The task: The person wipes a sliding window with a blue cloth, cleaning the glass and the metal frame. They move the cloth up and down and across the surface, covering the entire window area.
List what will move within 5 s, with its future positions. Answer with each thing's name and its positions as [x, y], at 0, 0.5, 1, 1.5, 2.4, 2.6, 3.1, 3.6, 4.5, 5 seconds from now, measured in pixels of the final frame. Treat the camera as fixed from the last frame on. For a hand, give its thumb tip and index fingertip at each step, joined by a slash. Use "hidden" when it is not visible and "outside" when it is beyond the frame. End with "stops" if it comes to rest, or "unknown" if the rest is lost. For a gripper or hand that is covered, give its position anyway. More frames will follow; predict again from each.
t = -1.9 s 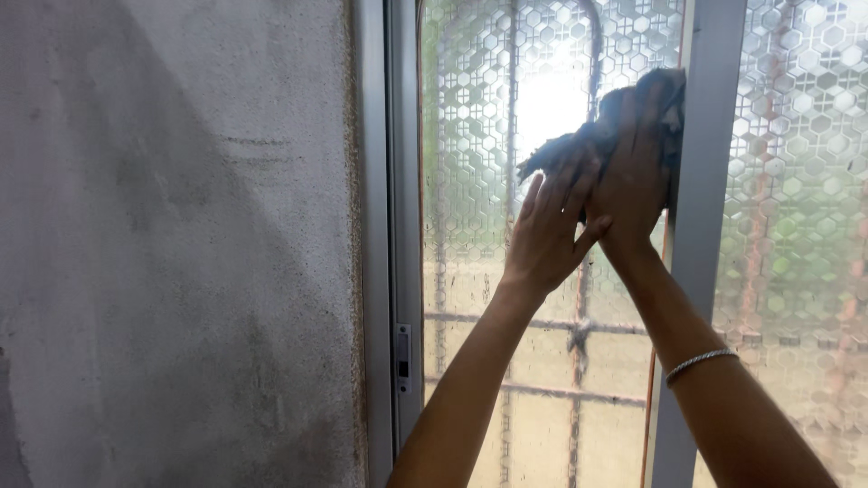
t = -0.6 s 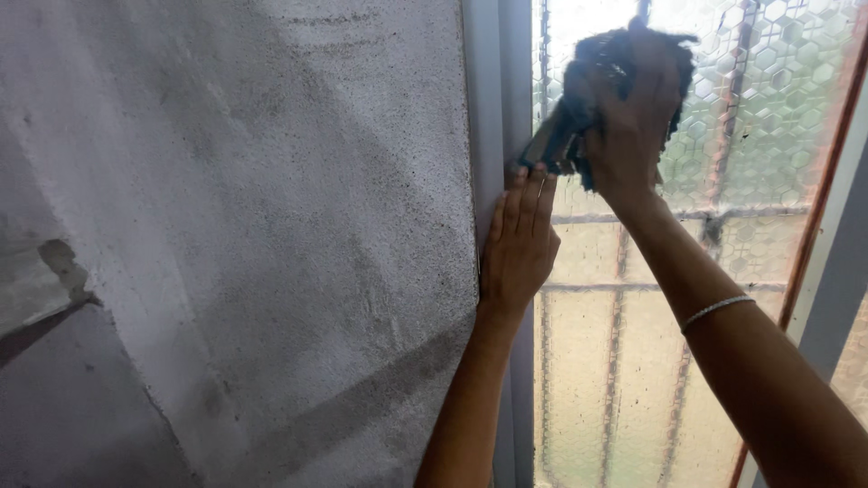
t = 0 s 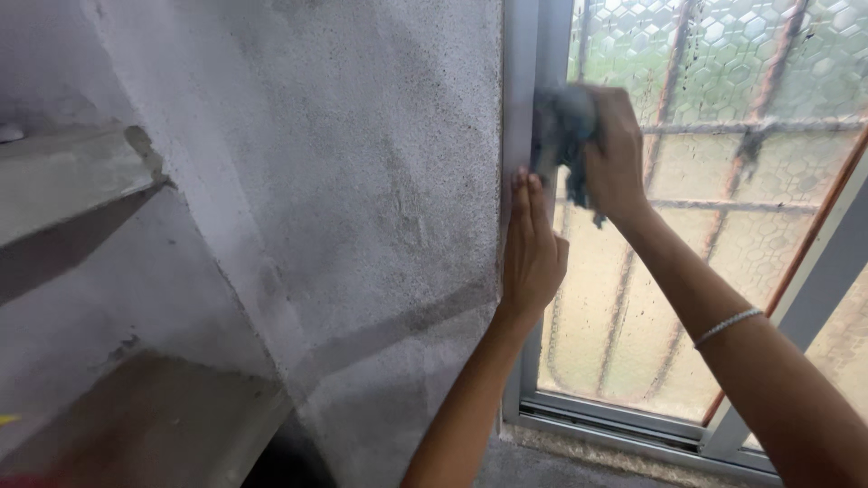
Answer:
blue cleaning cloth: [570, 133] [513, 274] [520, 288] [569, 335] [652, 414] [686, 419] [604, 412] [703, 436] [709, 440] [774, 377]
left hand: [549, 229]/[528, 178] [505, 326]/[503, 287] [533, 367]/[522, 327] [541, 385]/[539, 351] [574, 413]/[579, 383] [581, 407]/[589, 383] [566, 411]/[577, 384] [572, 438]/[583, 398] [566, 453]/[582, 415] [618, 408]/[647, 377]
right hand: [590, 130]/[573, 98] [508, 278]/[520, 253] [528, 294]/[533, 268] unknown

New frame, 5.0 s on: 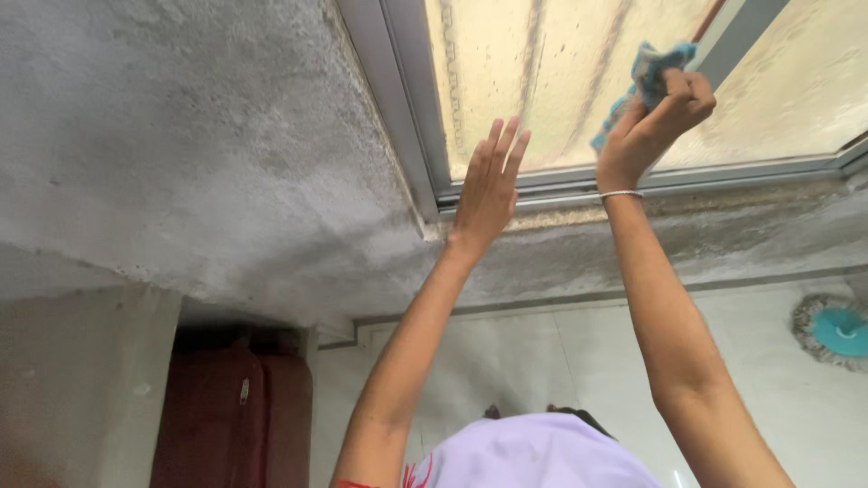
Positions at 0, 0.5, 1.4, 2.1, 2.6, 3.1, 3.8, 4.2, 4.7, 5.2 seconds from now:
blue cleaning cloth: [651, 79] [648, 70] outside outside [443, 73] [430, 111] [439, 175] [532, 188] [654, 135] outside
left hand: [502, 178]/[526, 132] [537, 136]/[562, 32] [546, 30]/outside [467, 106]/[449, 26] [446, 166]/[412, 113] [448, 200]/[416, 160] [452, 236]/[428, 208] [506, 223]/[507, 186] [579, 194]/[599, 152] outside
right hand: [634, 87]/[655, 73] [624, 98]/[612, 80] outside outside [447, 94]/[410, 87] [435, 133]/[407, 125] [446, 190]/[427, 180] [549, 202]/[525, 191] [645, 158]/[630, 139] outside

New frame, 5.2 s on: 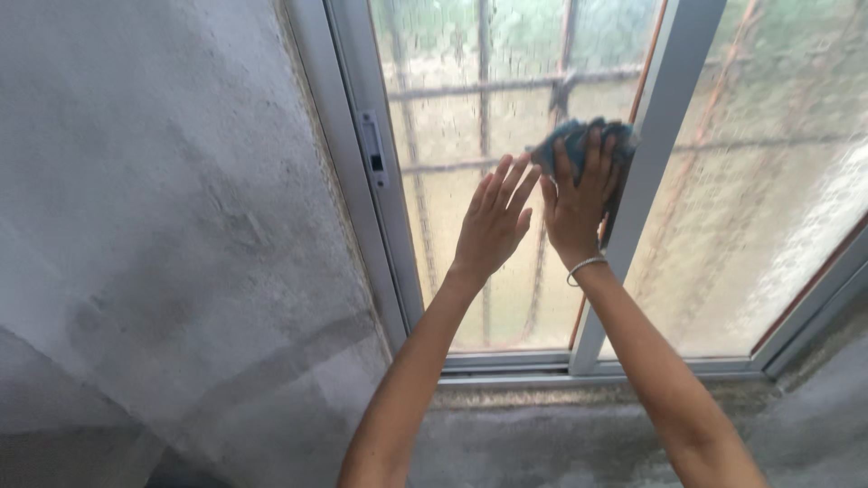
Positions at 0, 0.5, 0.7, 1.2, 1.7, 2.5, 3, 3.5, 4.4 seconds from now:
blue cleaning cloth: [580, 146] outside outside outside outside outside outside outside outside
left hand: [532, 209]/[537, 164] outside outside outside outside outside outside outside outside
right hand: [542, 175]/[556, 138] outside outside outside outside outside outside outside outside

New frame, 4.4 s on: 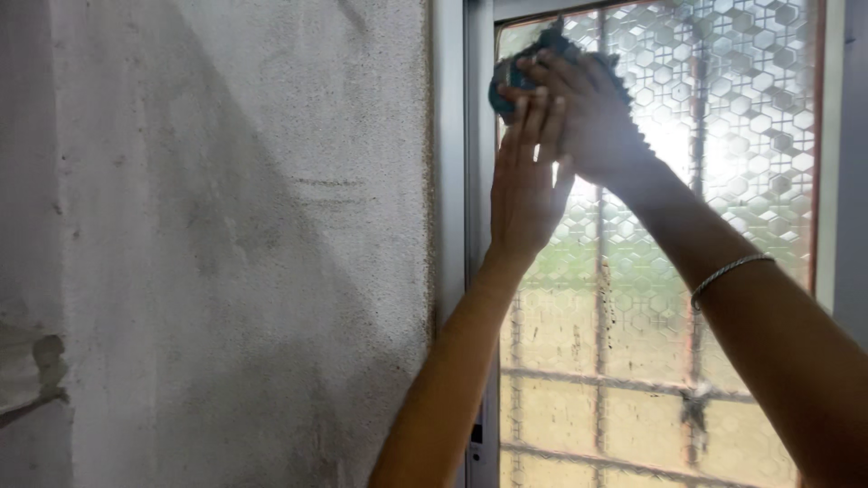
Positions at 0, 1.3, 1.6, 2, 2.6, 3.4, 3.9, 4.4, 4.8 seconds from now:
blue cleaning cloth: [559, 81] [599, 192] [534, 107] [534, 198] [507, 187] [538, 28] [746, 25] [685, 49] [653, 99]
left hand: [567, 151]/[557, 98] [544, 237]/[517, 202] [551, 239]/[516, 201] [537, 281]/[512, 241] [495, 248]/[479, 193] [528, 41]/outside [703, 73]/outside [559, 123]/[538, 85] [545, 154]/[536, 115]
right hand: [546, 113]/[533, 83] [546, 225]/[539, 189] [489, 129]/[493, 94] [508, 218]/[486, 201] [492, 202]/[481, 163] outside outside [643, 30]/outside [633, 99]/[609, 86]

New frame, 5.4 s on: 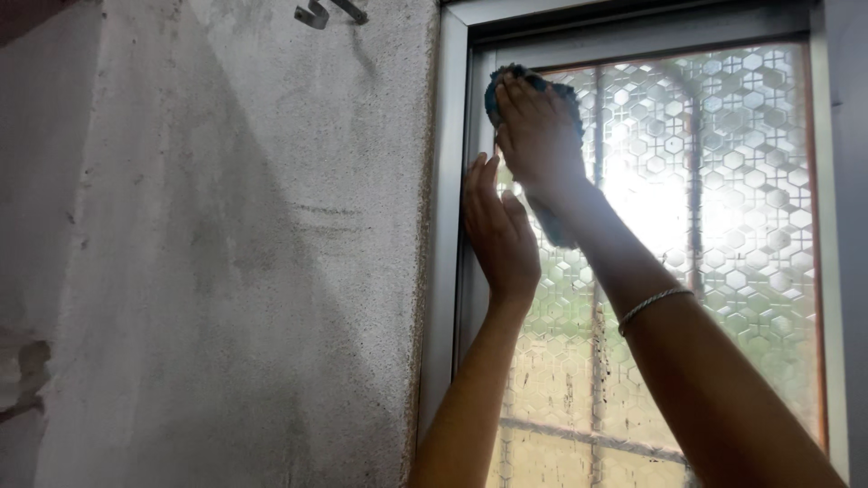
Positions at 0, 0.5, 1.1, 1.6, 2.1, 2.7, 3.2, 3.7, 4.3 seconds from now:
blue cleaning cloth: [534, 125] [536, 156] [754, 150] [757, 206] [616, 236] [530, 257] [524, 362] [505, 439] outside
left hand: [508, 189]/[493, 157] [528, 194]/[508, 151] [702, 238]/[681, 177] [590, 284]/[566, 232] [521, 283]/[507, 240] [518, 334]/[485, 291] [498, 449]/[489, 397] outside/[468, 477] outside
right hand: [504, 124]/[507, 87] [507, 170]/[497, 129] [722, 139]/[754, 91] [717, 194]/[736, 150] [574, 234]/[558, 221] [484, 255]/[470, 210] [484, 370]/[459, 327] [483, 463]/[442, 407] outside

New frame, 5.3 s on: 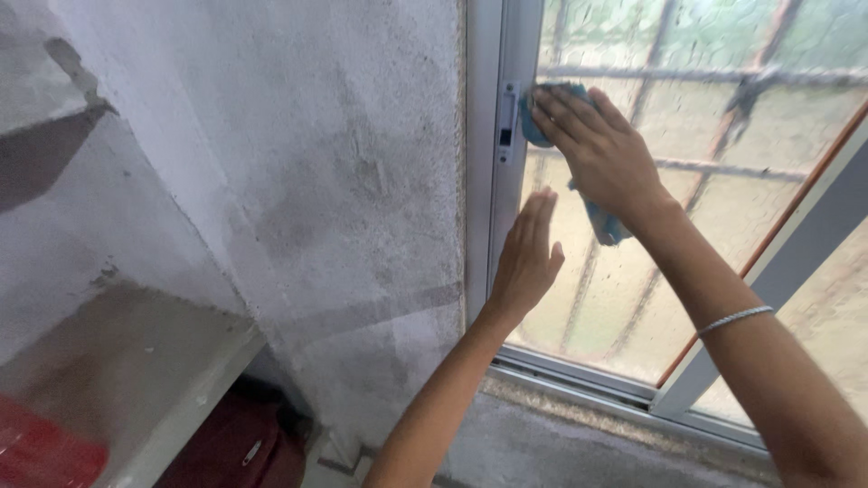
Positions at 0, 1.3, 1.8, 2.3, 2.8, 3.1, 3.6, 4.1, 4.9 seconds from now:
blue cleaning cloth: [572, 142] outside outside outside outside [681, 87] [660, 121] [615, 150] [533, 266]

